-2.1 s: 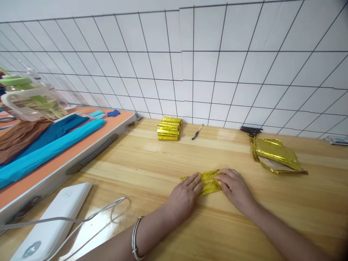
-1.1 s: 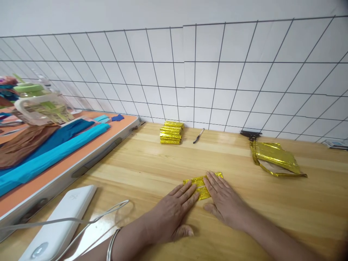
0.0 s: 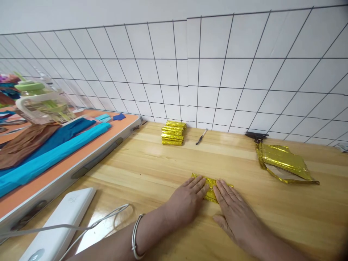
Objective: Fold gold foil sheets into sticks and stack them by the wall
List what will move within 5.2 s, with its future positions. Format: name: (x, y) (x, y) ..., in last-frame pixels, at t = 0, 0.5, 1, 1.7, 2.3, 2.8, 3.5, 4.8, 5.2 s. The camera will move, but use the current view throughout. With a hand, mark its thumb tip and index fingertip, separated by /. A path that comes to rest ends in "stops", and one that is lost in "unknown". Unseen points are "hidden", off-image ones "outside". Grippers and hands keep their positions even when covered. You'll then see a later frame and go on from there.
left hand: (201, 202)/(210, 187) (201, 188)/(204, 188) (198, 186)/(202, 184) (197, 184)/(200, 186) (198, 189)/(198, 189) (194, 197)/(202, 190) (221, 225)/(217, 185) (213, 241)/(215, 189) (214, 229)/(219, 194)
right hand: (216, 215)/(214, 189) (219, 201)/(214, 188) (221, 197)/(215, 189) (223, 195)/(216, 189) (226, 198)/(214, 191) (226, 199)/(214, 192) (225, 201)/(214, 191) (228, 239)/(224, 209) (192, 209)/(196, 182)

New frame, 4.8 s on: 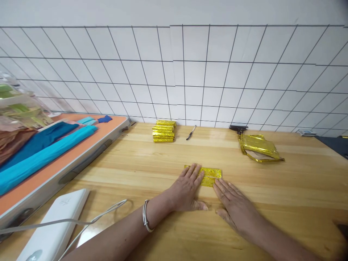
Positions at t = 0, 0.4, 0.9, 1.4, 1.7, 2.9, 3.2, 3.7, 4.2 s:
left hand: (206, 211)/(205, 173) (206, 203)/(209, 175) (207, 211)/(207, 172) (201, 206)/(201, 171) (197, 204)/(198, 170) (185, 182)/(193, 175) stops
right hand: (218, 209)/(214, 187) (187, 188)/(189, 168) (192, 184)/(196, 166) (203, 192)/(205, 171) unknown

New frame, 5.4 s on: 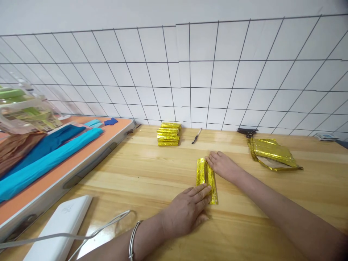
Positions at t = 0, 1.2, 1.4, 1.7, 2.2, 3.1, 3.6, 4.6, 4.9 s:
left hand: (209, 220)/(214, 199) (212, 227)/(215, 196) (214, 242)/(216, 197) (207, 259)/(215, 210) (209, 237)/(217, 201) (210, 238)/(217, 200) unknown
right hand: (214, 165)/(207, 159) (204, 186)/(197, 171) (202, 182)/(194, 169) (200, 179)/(194, 164) unknown

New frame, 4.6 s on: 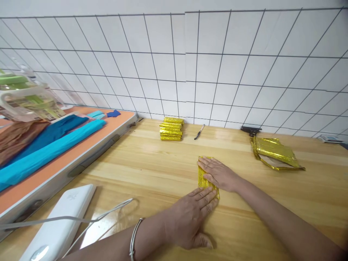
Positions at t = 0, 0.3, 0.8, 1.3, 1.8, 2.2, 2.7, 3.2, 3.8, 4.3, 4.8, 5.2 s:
left hand: (216, 250)/(220, 200) (205, 217)/(209, 189) (200, 201)/(207, 187) (204, 184)/(204, 176) (202, 200)/(205, 175) (201, 201)/(209, 169) (200, 200)/(210, 166) (199, 192)/(209, 159) (203, 190)/(213, 177) (200, 202)/(212, 177) (202, 203)/(211, 177) (203, 199)/(208, 182)
right hand: (205, 176)/(199, 163) (205, 177)/(199, 163) (207, 182)/(201, 164) (214, 183)/(208, 166) (220, 203)/(210, 165) (220, 203)/(209, 166) (220, 202)/(210, 165) (219, 196)/(208, 158) (219, 195)/(208, 159) (226, 191)/(214, 187) (222, 189)/(215, 189) (220, 188)/(216, 188)

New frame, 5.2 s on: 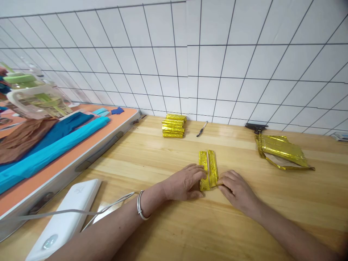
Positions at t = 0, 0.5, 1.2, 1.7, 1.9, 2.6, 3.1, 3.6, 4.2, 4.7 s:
folded gold foil sheet: (208, 170) (209, 168) (209, 167) (208, 167) (208, 167) (208, 166) (208, 167) (209, 168) (208, 167) (226, 186)
left hand: (204, 197)/(209, 180) (204, 182)/(204, 185) (202, 180)/(201, 182) (204, 179)/(201, 181) (204, 180)/(205, 180) (207, 194)/(209, 191) (217, 213)/(212, 190) (214, 217)/(214, 190) (211, 211)/(206, 197) (209, 189)/(205, 190)
right hand: (222, 186)/(218, 186) (221, 183)/(219, 186) (219, 181)/(221, 185) (220, 181)/(222, 184) (220, 182)/(222, 184) (219, 182)/(221, 181) (223, 182)/(220, 178) (219, 206)/(213, 185) (219, 204)/(212, 185) (208, 241)/(200, 219)

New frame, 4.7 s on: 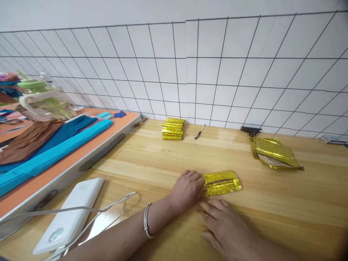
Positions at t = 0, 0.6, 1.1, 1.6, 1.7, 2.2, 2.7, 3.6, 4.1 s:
folded gold foil sheet: (221, 183) (212, 186) (208, 189) (208, 187) (207, 188) (207, 187) (206, 176) stops
left hand: (205, 186)/(201, 187) (203, 171)/(207, 171) (204, 173)/(209, 171) (206, 200)/(207, 172) (205, 207)/(207, 171) (202, 210)/(207, 170) (199, 195)/(208, 170) (201, 184)/(208, 170) (200, 187)/(201, 187)
right hand: (203, 232)/(196, 213) (234, 218)/(225, 206) (215, 178)/(208, 168) (214, 197)/(209, 169) (216, 204)/(210, 169) (220, 211)/(210, 169) (217, 195)/(209, 161) (220, 191)/(212, 190) (218, 189)/(213, 189)

